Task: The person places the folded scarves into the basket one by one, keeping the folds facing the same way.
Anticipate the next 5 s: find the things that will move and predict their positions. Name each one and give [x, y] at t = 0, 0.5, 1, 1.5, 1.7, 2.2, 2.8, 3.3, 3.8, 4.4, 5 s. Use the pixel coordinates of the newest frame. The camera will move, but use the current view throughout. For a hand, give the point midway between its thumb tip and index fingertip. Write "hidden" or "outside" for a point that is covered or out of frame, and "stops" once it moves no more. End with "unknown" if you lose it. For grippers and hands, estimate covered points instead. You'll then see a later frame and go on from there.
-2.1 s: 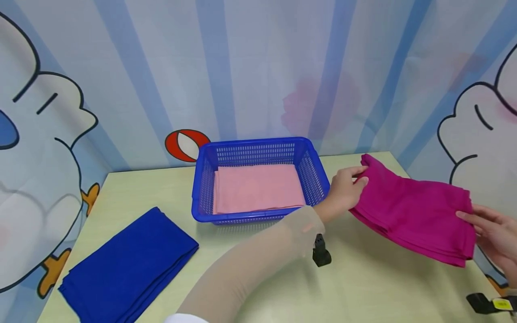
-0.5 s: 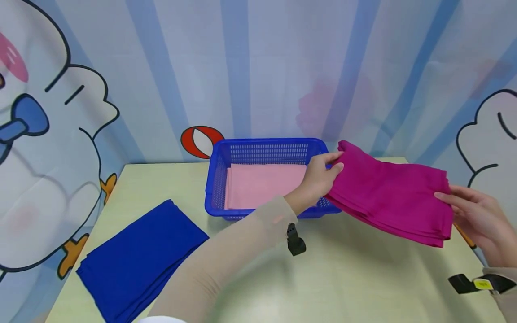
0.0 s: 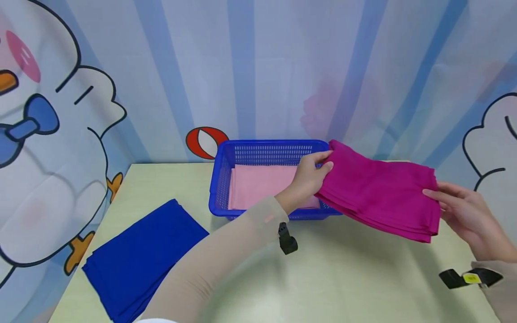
magenta folded scarf: [378, 192] [366, 187] [350, 180] [335, 175] [329, 173] [315, 170] [299, 169] [293, 170] [290, 171] [288, 176] [285, 179]
left hand: [327, 157] [315, 153] [301, 151] [287, 149] [281, 148] [267, 148] [254, 150] [249, 153] [246, 155] [248, 160] [246, 162]

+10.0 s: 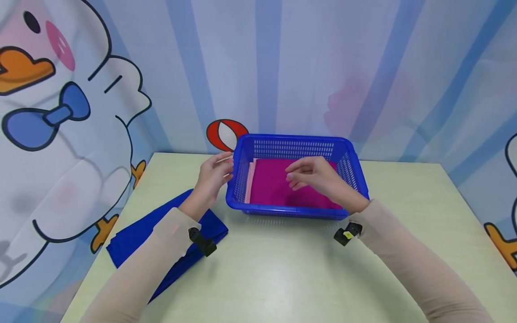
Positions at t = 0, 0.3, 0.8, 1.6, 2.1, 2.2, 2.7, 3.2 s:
left hand: [232, 157] [226, 161] [210, 170] [184, 187] [161, 208] [157, 212] [141, 229] [132, 241]
right hand: [285, 174] [279, 178] [260, 186] [240, 204] [224, 216] [221, 217] [209, 222] [201, 220]

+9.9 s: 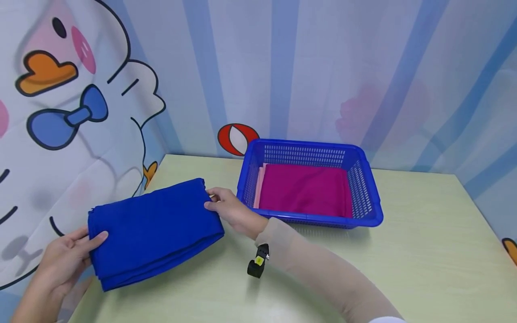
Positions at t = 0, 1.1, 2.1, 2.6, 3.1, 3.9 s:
blue folded scarf: [155, 232] [170, 220] [193, 211] [205, 207] [216, 205] [237, 199]
left hand: [116, 221] [129, 210] [152, 199] [164, 192] [175, 188] [197, 181]
right hand: [208, 195] [222, 187] [243, 182] [255, 179] [264, 179] [284, 177]

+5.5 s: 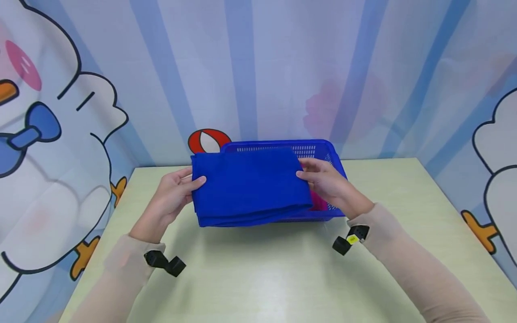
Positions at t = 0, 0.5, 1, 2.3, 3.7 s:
blue folded scarf: [251, 187] [262, 180] [271, 174] [280, 175] [284, 181]
left hand: [206, 169] [218, 162] [228, 157] [238, 159] [244, 164]
right hand: [294, 166] [305, 160] [311, 158] [314, 158] [314, 164]

